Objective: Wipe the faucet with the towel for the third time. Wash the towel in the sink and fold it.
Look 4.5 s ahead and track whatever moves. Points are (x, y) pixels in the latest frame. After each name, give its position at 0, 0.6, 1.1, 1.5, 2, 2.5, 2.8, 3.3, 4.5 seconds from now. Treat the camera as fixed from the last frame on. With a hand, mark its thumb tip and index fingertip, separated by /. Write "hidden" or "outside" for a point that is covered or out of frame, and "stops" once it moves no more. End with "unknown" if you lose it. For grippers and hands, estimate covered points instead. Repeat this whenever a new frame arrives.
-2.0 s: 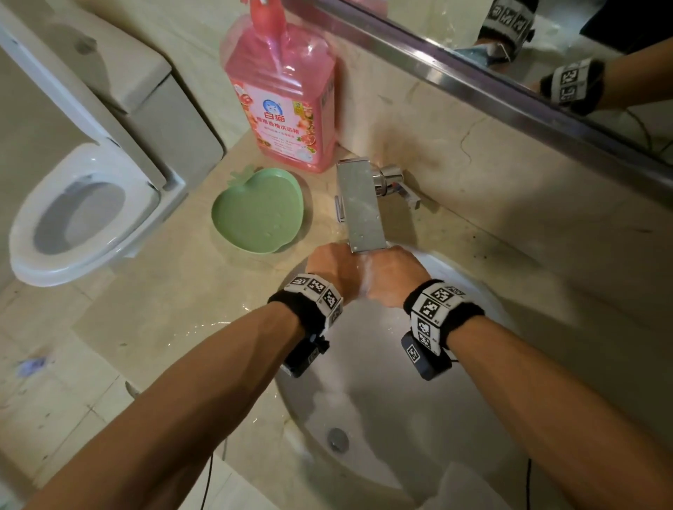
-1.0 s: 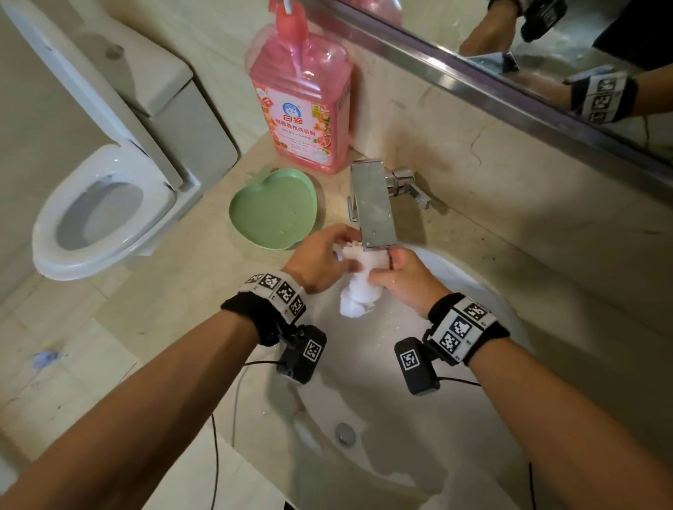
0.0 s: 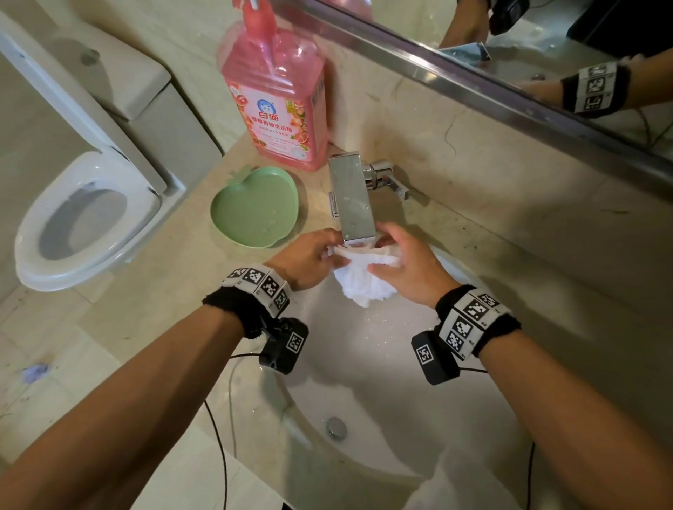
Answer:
small white towel: (364, 274) (346, 272) (350, 269) (359, 263) (385, 265) (331, 247) (361, 256) (368, 248) (355, 317)
left hand: (345, 258)/(345, 254) (338, 247)/(331, 239) (343, 233)/(331, 227) (355, 280)/(351, 236) (351, 257)/(346, 240) (335, 268)/(321, 238) (350, 281)/(342, 242) (364, 282)/(349, 248) (325, 329)/(310, 333)
right hand: (370, 265)/(369, 236) (357, 268)/(358, 242) (358, 250)/(370, 244) (379, 259)/(360, 237) (388, 250)/(391, 250) (348, 255)/(344, 251) (370, 262)/(363, 244) (376, 253)/(392, 198) (366, 325)/(367, 313)

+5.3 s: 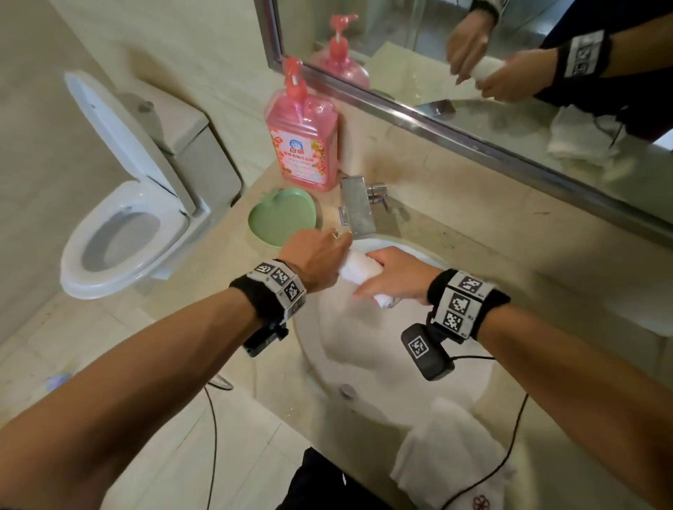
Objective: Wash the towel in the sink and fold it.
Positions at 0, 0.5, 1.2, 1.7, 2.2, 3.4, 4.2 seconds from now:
small white towel: (364, 272) (364, 293) (375, 269) (367, 271) (357, 293) (352, 253) (338, 268)
left hand: (333, 264)/(336, 246) (352, 305)/(346, 301) (348, 291)/(360, 245) (344, 269)/(352, 251) (344, 302)/(346, 298) (352, 231)/(352, 210) (343, 241)/(337, 244)
right hand: (353, 295)/(356, 279) (375, 297)/(376, 289) (358, 286)/(367, 283) (356, 299)/(371, 287) (362, 298)/(364, 289) (338, 255)/(352, 236) (353, 253)/(360, 241)

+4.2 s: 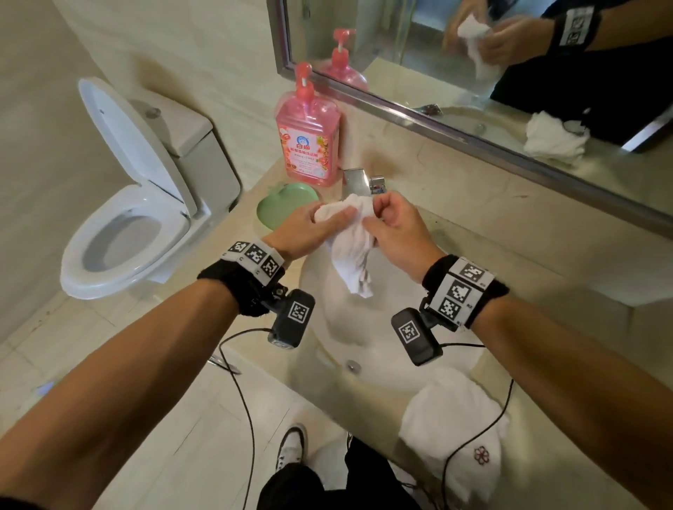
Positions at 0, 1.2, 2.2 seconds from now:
small white towel: (350, 238) (369, 287) (473, 425)
left hand: (356, 210)/(348, 218) (352, 255)/(356, 267) (447, 407)/(455, 377)
right hand: (363, 224)/(368, 213) (384, 304)/(392, 266) (500, 443)/(512, 427)

